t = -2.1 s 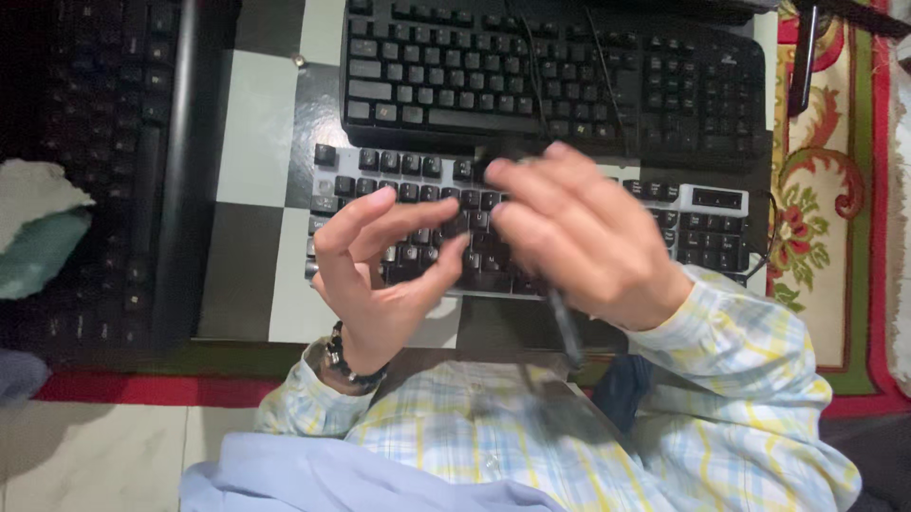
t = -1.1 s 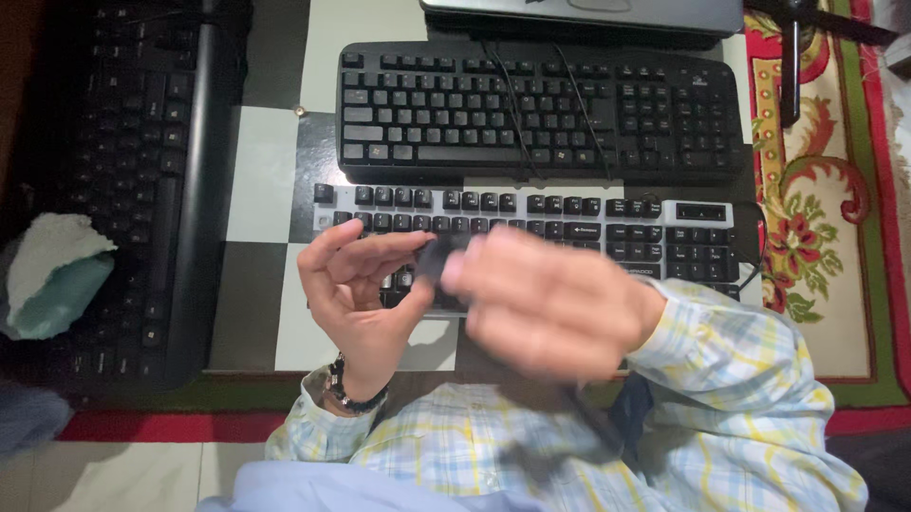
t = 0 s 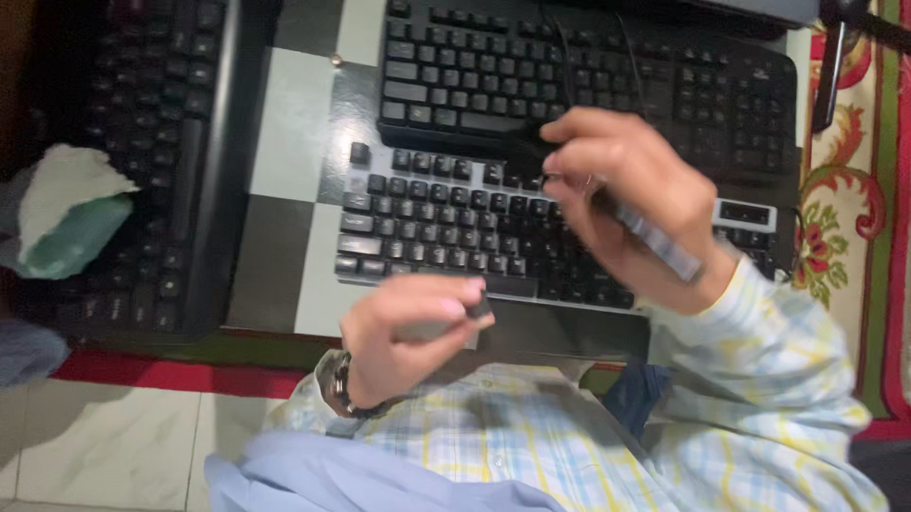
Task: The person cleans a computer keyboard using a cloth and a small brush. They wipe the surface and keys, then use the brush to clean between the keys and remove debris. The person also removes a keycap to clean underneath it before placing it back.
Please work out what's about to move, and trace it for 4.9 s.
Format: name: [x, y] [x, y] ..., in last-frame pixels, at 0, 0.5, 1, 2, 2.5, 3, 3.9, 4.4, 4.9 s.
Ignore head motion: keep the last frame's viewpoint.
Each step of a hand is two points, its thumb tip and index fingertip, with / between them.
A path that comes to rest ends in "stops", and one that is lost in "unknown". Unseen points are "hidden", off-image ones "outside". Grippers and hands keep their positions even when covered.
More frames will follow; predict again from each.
small black brush: [612, 206] [368, 151] [363, 186] [477, 144] [566, 273] [606, 294] [583, 297] [616, 258] [605, 264]
black keycap: [478, 306] [446, 324] [433, 322] [389, 227] [475, 218] [497, 225] [490, 225] [503, 234] [499, 227]
left hand: [483, 315]/[449, 287] [450, 338]/[439, 329] [437, 340]/[420, 325] [404, 245]/[362, 204] [473, 244]/[468, 194] [486, 233]/[494, 188] [489, 246]/[486, 218] [507, 247]/[491, 212] [495, 243]/[492, 195]
right hand: [544, 179]/[550, 158] [378, 162]/[352, 144] [374, 188]/[353, 169] [453, 185]/[449, 166] [542, 253]/[545, 238] [573, 265]/[575, 246] [552, 268]/[549, 248] [572, 244]/[567, 222] [560, 249]/[560, 226]

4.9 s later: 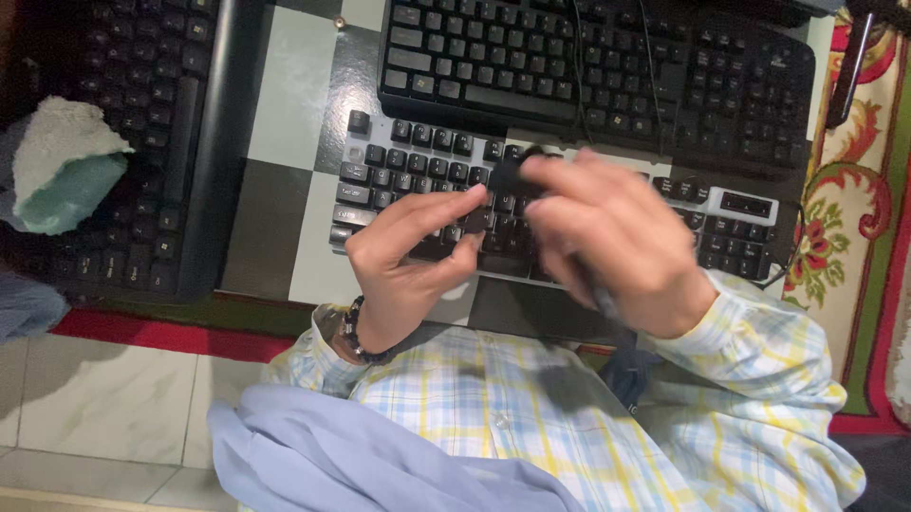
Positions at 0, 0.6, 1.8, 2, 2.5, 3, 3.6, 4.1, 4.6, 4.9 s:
small black brush: [581, 270] [583, 249] [567, 270] [562, 326] [511, 358] [508, 358] [505, 358] [504, 359] [509, 358] [574, 306]
black keycap: [475, 220] [478, 227] [450, 238] [304, 168] [335, 153] [342, 156] [328, 146] [341, 152] [338, 154] [335, 155]
left hand: [471, 236]/[470, 187] [484, 238]/[465, 201] [474, 245]/[438, 214] [338, 194]/[314, 149] [329, 163]/[345, 130] [334, 166]/[342, 137] [325, 155]/[332, 120] [360, 164]/[332, 142] [351, 168]/[346, 143] [329, 165]/[335, 137]
right hand: [537, 249]/[536, 227] [547, 217]/[545, 198] [530, 249]/[527, 224] [526, 297]/[523, 282] [486, 347]/[486, 332] [486, 346]/[483, 334] [484, 348]/[481, 334] [484, 349]/[479, 336] [491, 348]/[485, 334] [531, 287]/[525, 274]

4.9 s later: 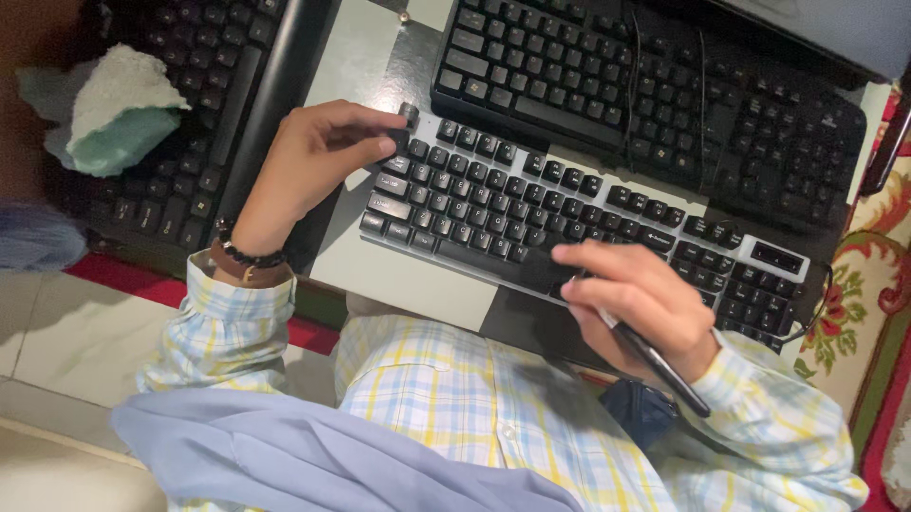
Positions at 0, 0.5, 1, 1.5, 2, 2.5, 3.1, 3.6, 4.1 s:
small black brush: [615, 327] [463, 111] [421, 101] [416, 107] [411, 108] [411, 88] [414, 110] [425, 108] [414, 120]
left hand: [390, 148]/[401, 122] [381, 155]/[387, 137] [373, 147]/[379, 129] [369, 149]/[376, 131] [369, 150]/[375, 132] [371, 143]/[377, 129] [377, 147]/[381, 120] [372, 151]/[368, 106] [379, 148]/[371, 87]
right hand: [573, 301]/[571, 287] [460, 136]/[452, 124] [396, 148]/[410, 120] [396, 146]/[408, 124] [394, 143]/[412, 120] [396, 131]/[431, 107] [391, 138]/[409, 122] [405, 139]/[407, 117] [393, 150]/[396, 126]

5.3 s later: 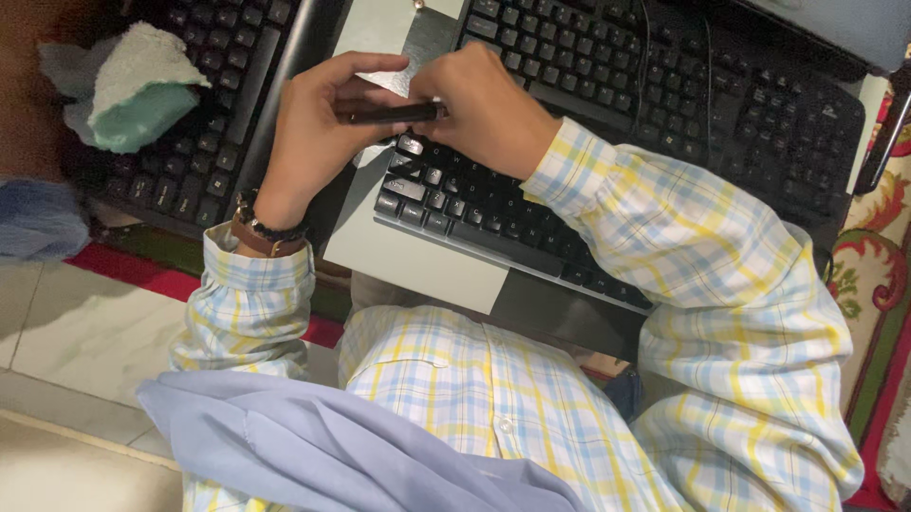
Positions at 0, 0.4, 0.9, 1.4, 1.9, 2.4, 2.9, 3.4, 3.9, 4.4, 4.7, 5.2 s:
small black brush: [430, 111] [420, 104] [427, 107] [418, 89] [428, 78] [433, 75] [432, 91] [434, 78] [441, 78] [561, 98] [541, 230] [538, 233]
left hand: [400, 124]/[402, 64] [401, 122]/[404, 65] [406, 136]/[404, 58] [396, 129]/[392, 55] [390, 128]/[390, 57] [400, 123]/[398, 65] [396, 124]/[397, 67] [401, 124]/[393, 76] [403, 121]/[398, 72] [440, 139]/[433, 123] [441, 134]/[429, 118] [439, 140]/[442, 109]
right hand: [413, 128]/[422, 107] [418, 121]/[421, 102] [419, 125]/[429, 109] [410, 113]/[416, 91] [411, 111]/[415, 89] [419, 111]/[417, 86] [417, 127]/[422, 98] [418, 122]/[424, 91] [421, 118]/[426, 90] [538, 115]/[530, 119] [526, 243]/[518, 208] [517, 251]/[519, 207]

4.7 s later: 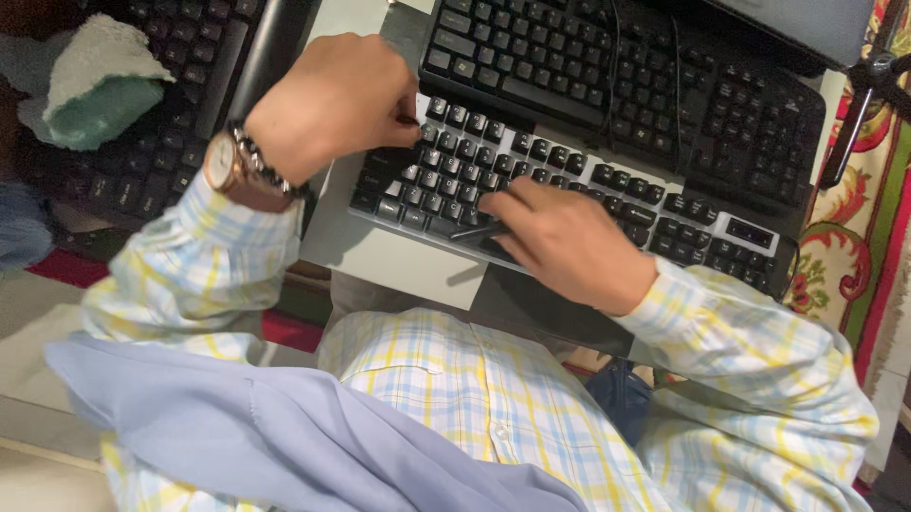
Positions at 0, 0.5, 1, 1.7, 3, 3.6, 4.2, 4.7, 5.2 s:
small black brush: [512, 225] [510, 228] [511, 226] [515, 223] [494, 86] [501, 37] [447, 89] [519, 82] [520, 140]
black keycap: hidden hidden hidden hidden [420, 100] [375, 112] [383, 143] [413, 151] [420, 177]
left hand: [410, 129]/[398, 112] [409, 135]/[411, 104] [414, 138]/[410, 105] [421, 138]/[428, 106] [414, 123]/[413, 84] [393, 126]/[376, 97] [393, 160]/[376, 128] [411, 169]/[411, 131] [430, 192]/[414, 156]
right hand: [497, 239]/[489, 203] [489, 247]/[490, 202] [494, 247]/[489, 201] [501, 248]/[493, 201] [465, 157]/[477, 89] [485, 31]/[473, 26] [437, 124]/[429, 103] [463, 116]/[459, 97] [472, 159]/[469, 127]

